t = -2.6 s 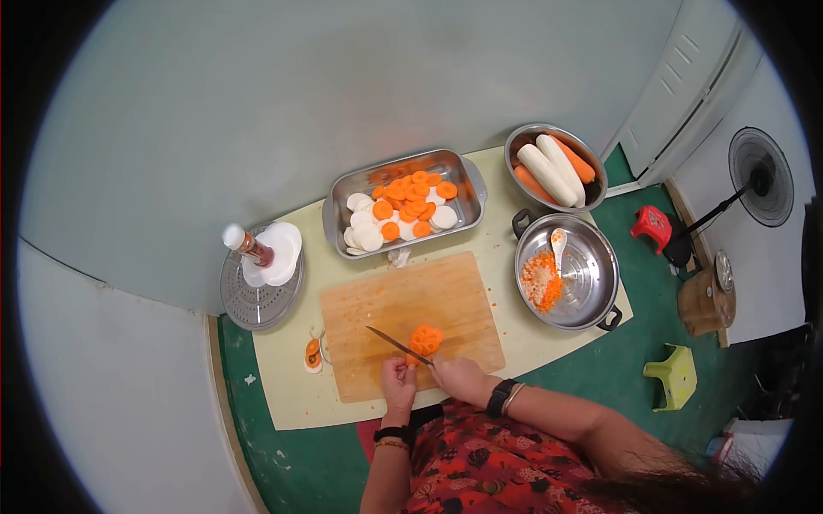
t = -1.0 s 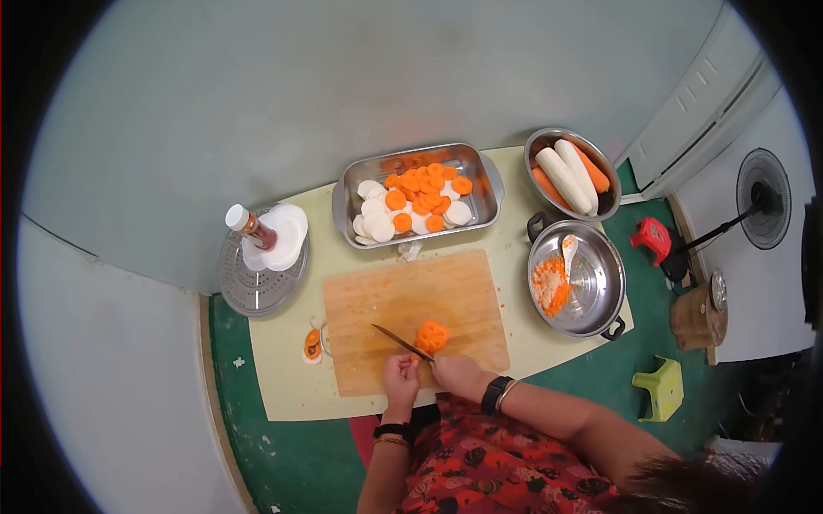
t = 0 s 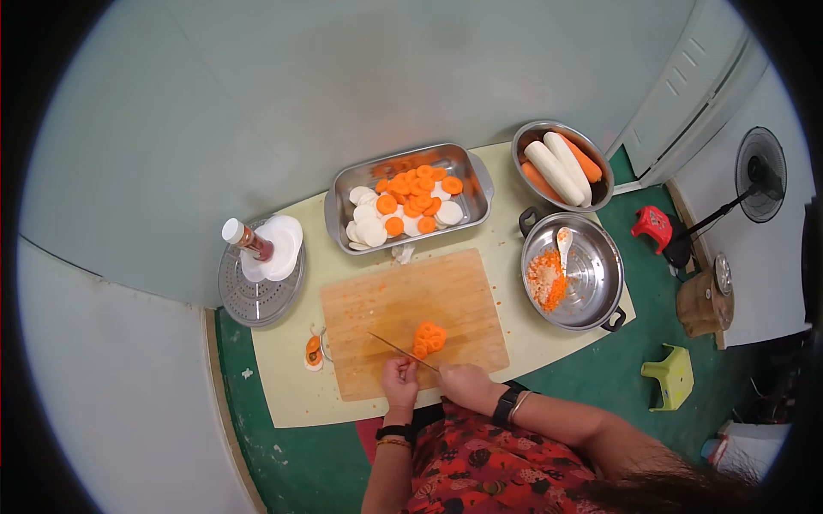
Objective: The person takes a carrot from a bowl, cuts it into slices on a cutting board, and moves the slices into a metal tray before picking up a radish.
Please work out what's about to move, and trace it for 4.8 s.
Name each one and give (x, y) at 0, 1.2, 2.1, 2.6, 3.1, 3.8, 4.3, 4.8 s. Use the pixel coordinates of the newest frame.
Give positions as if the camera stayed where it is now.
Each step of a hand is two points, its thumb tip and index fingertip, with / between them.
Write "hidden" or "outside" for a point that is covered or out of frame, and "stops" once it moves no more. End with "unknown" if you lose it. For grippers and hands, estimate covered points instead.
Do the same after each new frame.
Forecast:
kitchen knife with black blade: (408, 353) (405, 353) (449, 322) (479, 325) (486, 329) (487, 330) (487, 327) (484, 308)
left hand: (414, 364)/(407, 360) (411, 364)/(406, 362) (424, 356)/(406, 344) (455, 339)/(442, 323) (433, 330)/(432, 321) (389, 182)/(377, 186) (532, 190)/(535, 162) (560, 190)/(578, 180)
right hand: (437, 377)/(448, 376) (443, 378)/(445, 375) (464, 349)/(472, 354) (492, 348)/(496, 356) (497, 352)/(496, 357) stops

